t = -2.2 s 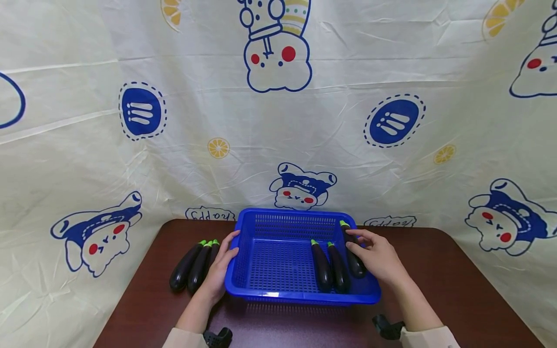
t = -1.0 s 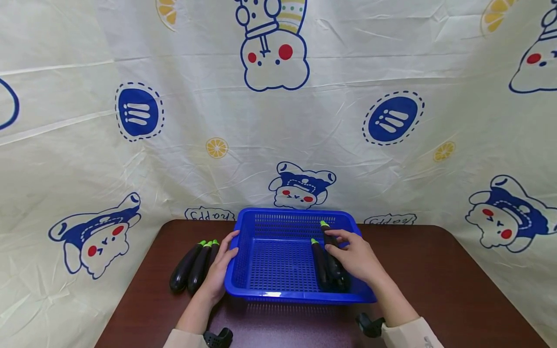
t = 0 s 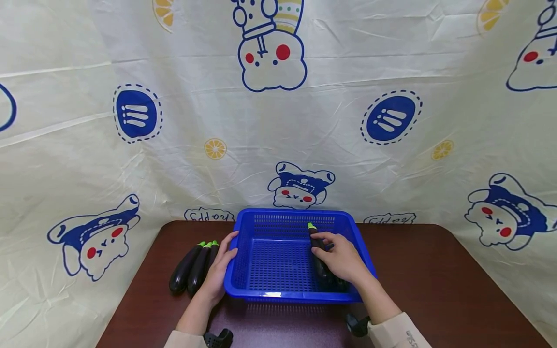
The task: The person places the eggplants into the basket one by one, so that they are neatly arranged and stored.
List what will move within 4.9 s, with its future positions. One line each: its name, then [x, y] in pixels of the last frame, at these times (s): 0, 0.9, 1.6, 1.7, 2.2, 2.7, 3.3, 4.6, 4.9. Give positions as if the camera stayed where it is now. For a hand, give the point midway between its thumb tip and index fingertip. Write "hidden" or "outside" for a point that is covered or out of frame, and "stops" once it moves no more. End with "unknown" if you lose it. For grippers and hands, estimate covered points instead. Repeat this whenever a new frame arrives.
dark purple eggplant: [319, 254] [310, 257] [307, 260] [307, 261] [306, 264] [305, 266] stops
right hand: [321, 241] [312, 246] [309, 252] [308, 253] [308, 256] [308, 257] [308, 258] [309, 249] [312, 243]

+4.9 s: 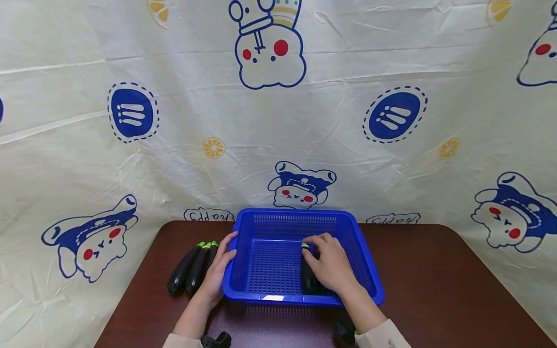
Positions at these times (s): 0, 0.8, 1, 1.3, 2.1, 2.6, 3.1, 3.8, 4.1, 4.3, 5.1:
right hand: [312, 244] [329, 237] [337, 236] [352, 235] [366, 240] stops

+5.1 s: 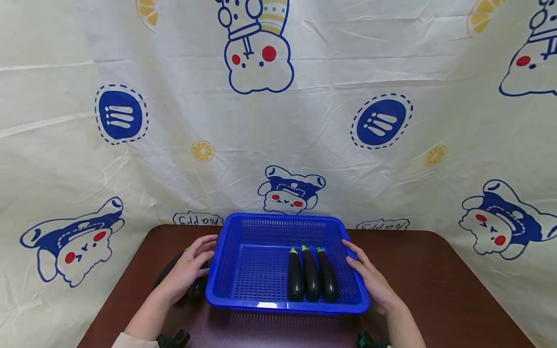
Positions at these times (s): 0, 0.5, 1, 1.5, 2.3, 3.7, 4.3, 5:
dark purple eggplant: [165, 273] [165, 273] [165, 273] [165, 273] [169, 276] [167, 272] [174, 260] [186, 250]
left hand: [226, 240] [219, 236] [212, 238] [202, 243] [192, 258] [189, 260] [195, 250] [209, 241]

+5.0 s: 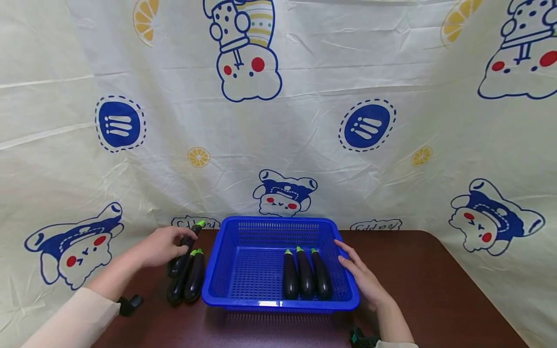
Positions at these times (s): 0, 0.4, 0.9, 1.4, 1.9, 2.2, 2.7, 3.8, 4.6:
dark purple eggplant: [182, 250] [187, 247] [197, 243] [210, 241] [217, 242] [220, 245] [227, 249] [237, 258] [239, 268]
left hand: [205, 243] [211, 240] [218, 235] [229, 232] [236, 233] [239, 235] [246, 240] [256, 250] [257, 261]

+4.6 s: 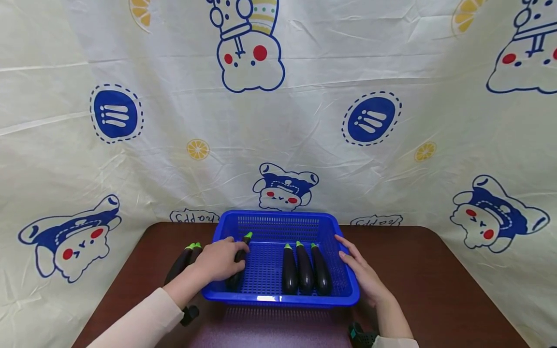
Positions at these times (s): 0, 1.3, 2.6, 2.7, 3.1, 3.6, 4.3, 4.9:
left hand: [257, 256] [254, 258] [256, 254] [256, 254] [257, 252] [255, 247] [240, 237] [228, 235]

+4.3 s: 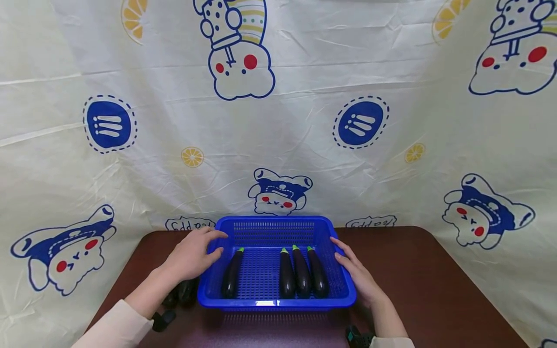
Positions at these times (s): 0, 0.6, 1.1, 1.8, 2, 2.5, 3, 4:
dark purple eggplant: [171, 292] [171, 292] [171, 292] [171, 292] [171, 292] [172, 275] [172, 274] [173, 270]
left hand: [236, 242] [224, 240] [210, 245] [195, 257] [195, 261] [195, 267] [195, 269] [194, 262]

